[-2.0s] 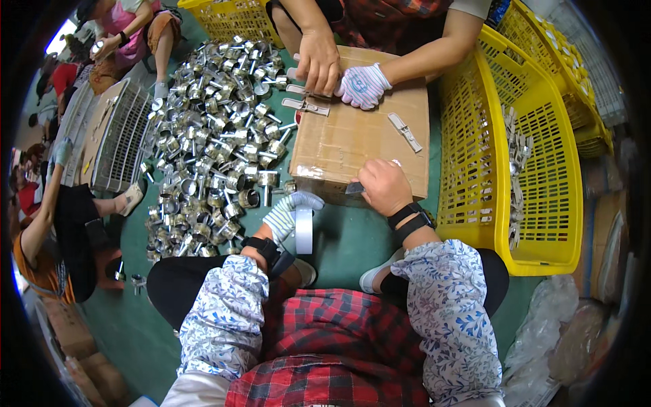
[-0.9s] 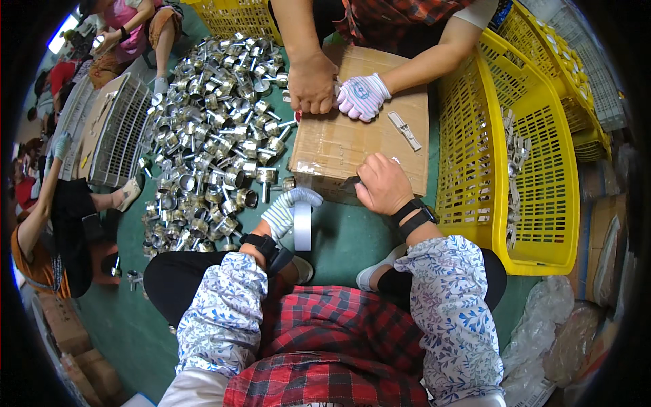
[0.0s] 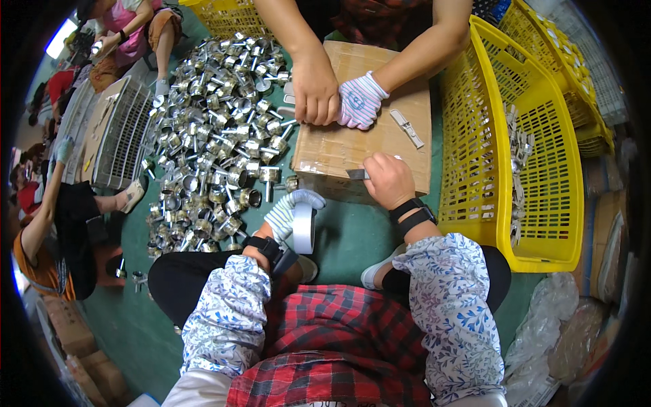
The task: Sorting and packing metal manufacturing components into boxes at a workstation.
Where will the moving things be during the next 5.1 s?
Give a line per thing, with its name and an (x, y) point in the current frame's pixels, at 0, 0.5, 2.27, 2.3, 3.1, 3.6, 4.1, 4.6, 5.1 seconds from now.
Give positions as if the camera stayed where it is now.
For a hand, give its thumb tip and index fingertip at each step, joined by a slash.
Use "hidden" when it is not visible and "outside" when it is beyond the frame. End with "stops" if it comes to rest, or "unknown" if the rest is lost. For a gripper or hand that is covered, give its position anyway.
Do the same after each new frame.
roll of clear tape: (303, 228) (302, 232) (300, 245) (301, 245) (304, 244) (313, 247) (319, 258) (319, 258) (304, 242)
small cutter blade: (359, 174) (357, 175) (360, 176) (359, 175) (356, 179) (363, 170) (360, 173) (362, 174) (339, 197)
left hand: (314, 210)/(319, 210) (310, 212)/(318, 211) (312, 225)/(317, 219) (312, 224)/(317, 218) (308, 220)/(316, 215) (321, 231)/(326, 224) (326, 242)/(331, 233) (327, 241)/(333, 232) (313, 218)/(320, 208)
right hand: (367, 176)/(371, 169) (365, 175)/(369, 169) (368, 179)/(373, 172) (368, 179)/(373, 172) (366, 182)/(371, 175) (372, 172)/(374, 167) (366, 173)/(371, 169) (370, 175)/(372, 168) (339, 200)/(340, 190)

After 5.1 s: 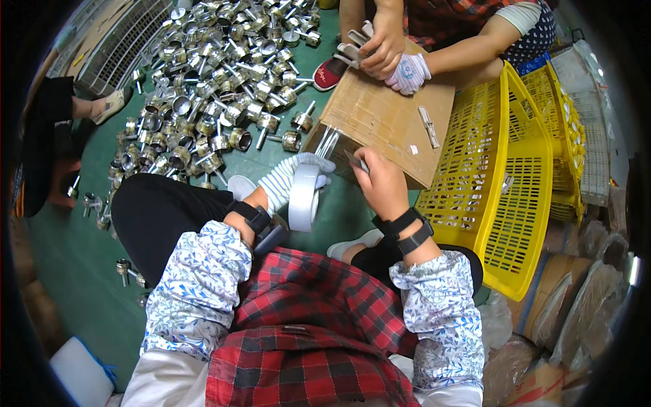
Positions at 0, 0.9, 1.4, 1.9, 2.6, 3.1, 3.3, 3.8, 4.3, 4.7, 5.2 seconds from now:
roll of clear tape: (304, 197) (305, 202) (308, 203) (314, 229) (316, 262) (325, 314) (341, 319) (388, 263) (365, 195) (369, 189) (373, 137)
small cutter blade: (358, 163) (357, 159) (339, 150) (330, 184) (369, 189) (508, 176) (432, 236) (447, 179) (438, 134) (427, 126) (453, 107)
left hand: (322, 176)/(330, 169) (324, 189)/(331, 182) (323, 178)/(329, 176) (311, 210)/(331, 202) (340, 250)/(354, 236) (336, 295)/(355, 289) (362, 294)/(375, 282) (404, 246)/(416, 227) (401, 184)/(402, 174) (384, 171)/(394, 160) (393, 120)/(398, 112)
right hand: (356, 166)/(362, 157) (354, 163)/(361, 153) (343, 156)/(352, 153) (340, 174)/(340, 173) (354, 202)/(355, 199) (490, 177)/(474, 184) (415, 245)/(402, 217) (432, 182)/(427, 184) (427, 133)/(426, 139) (420, 124)/(418, 127) (452, 99)/(439, 97)

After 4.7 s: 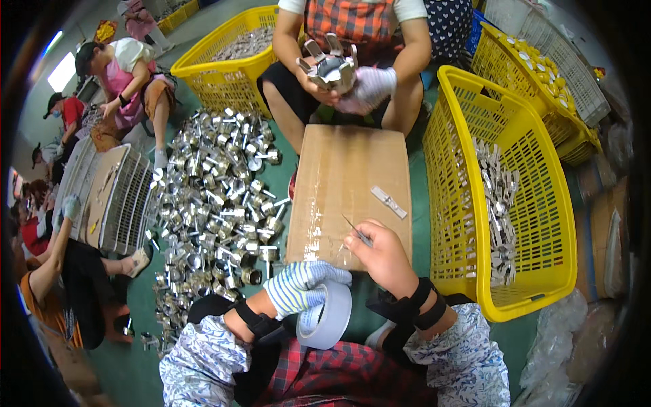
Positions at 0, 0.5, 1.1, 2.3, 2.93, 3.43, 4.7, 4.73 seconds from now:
roll of clear tape: (324, 314) (307, 277) (302, 236) (268, 288) (308, 309) (313, 306) stops
small cutter blade: (359, 233) (381, 193) (346, 231) (370, 222) (359, 248) stops
left hand: (329, 298)/(345, 276) (318, 255)/(325, 239) (309, 216)/(306, 194) (288, 276)/(291, 256) (310, 295)/(308, 284) (306, 297)/(310, 280) stops
right hand: (349, 239)/(354, 237) (377, 185)/(364, 192) (340, 236)/(339, 245) (362, 228)/(362, 236) (361, 254)/(368, 252) (365, 250)/(369, 246) stops

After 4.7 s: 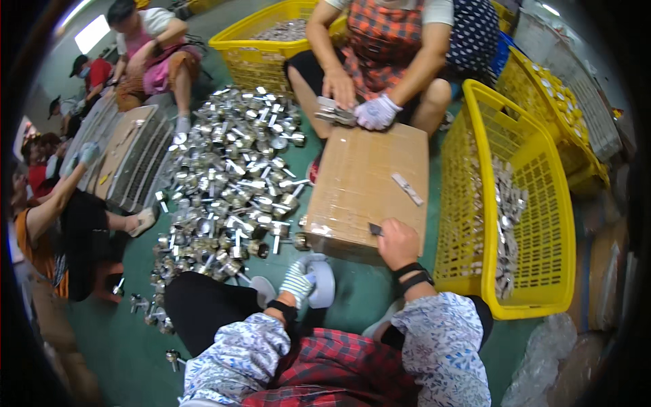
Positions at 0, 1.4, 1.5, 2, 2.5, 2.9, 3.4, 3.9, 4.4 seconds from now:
roll of clear tape: (320, 284) (321, 285) (322, 285) (313, 287) (304, 286) (304, 286) (307, 285) (308, 299) (315, 302)
small cutter blade: (376, 230) (379, 230) (379, 230) (380, 231) (380, 230) (380, 231) (380, 231) (357, 246) (321, 248)
left hand: (316, 275)/(322, 259) (326, 271)/(324, 259) (326, 272)/(324, 259) (321, 260)/(325, 259) (310, 258)/(322, 257) (311, 257)/(323, 255) (312, 261)/(322, 254) (310, 276)/(319, 273) (313, 291)/(325, 275)
right hand: (382, 234)/(386, 232) (385, 234)/(389, 231) (385, 235)/(388, 230) (385, 236)/(390, 231) (384, 236)/(388, 231) (384, 234)/(388, 231) (384, 236)/(387, 231) (360, 251)/(361, 240) (333, 256)/(338, 256)

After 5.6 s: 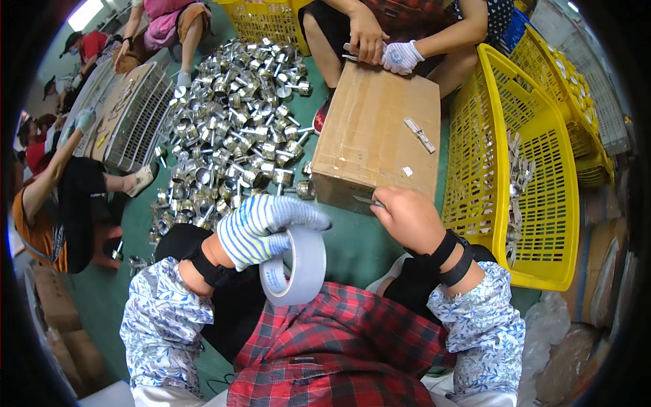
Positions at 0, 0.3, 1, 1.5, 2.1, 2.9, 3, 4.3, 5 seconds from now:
roll of clear tape: (294, 265) (327, 209) (356, 145) (348, 139) (366, 139) (347, 134) (350, 134) stops
small cutter blade: (368, 201) (380, 204) (384, 192) (375, 188) (385, 190) (373, 188) (376, 189) stops
left hand: (302, 244)/(319, 222) (332, 187)/(346, 165) (357, 127)/(358, 111) (356, 122)/(353, 107) (360, 125)/(367, 107) (346, 107)/(352, 102) (347, 106)/(353, 103) (353, 106)/(356, 106) (359, 112)/(357, 106)
right hand: (377, 210)/(385, 206) (389, 212)/(396, 208) (389, 198)/(397, 194) (383, 193)/(391, 193) (389, 193)/(397, 191) (380, 193)/(386, 193) stops

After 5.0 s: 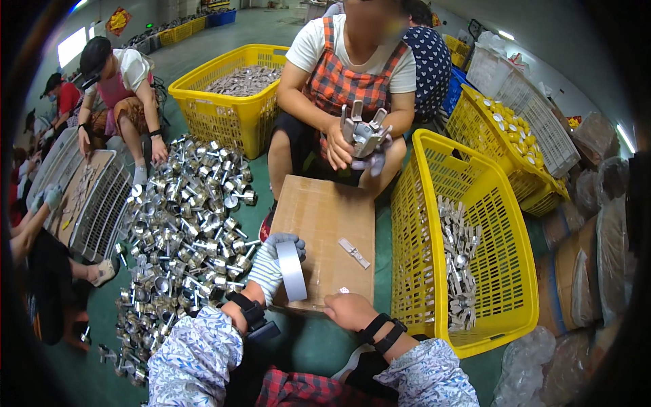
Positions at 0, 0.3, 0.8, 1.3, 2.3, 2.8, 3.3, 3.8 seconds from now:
roll of clear tape: (291, 271) (290, 271) (290, 270) (284, 270) (285, 258) (279, 259) (277, 260) (256, 249)
left hand: (294, 247)/(293, 239) (295, 251)/(290, 238) (294, 248)/(291, 238) (286, 241)/(287, 236) (299, 236)/(295, 224) (296, 238)/(292, 227) (293, 237)/(289, 226) (283, 248)/(281, 215)

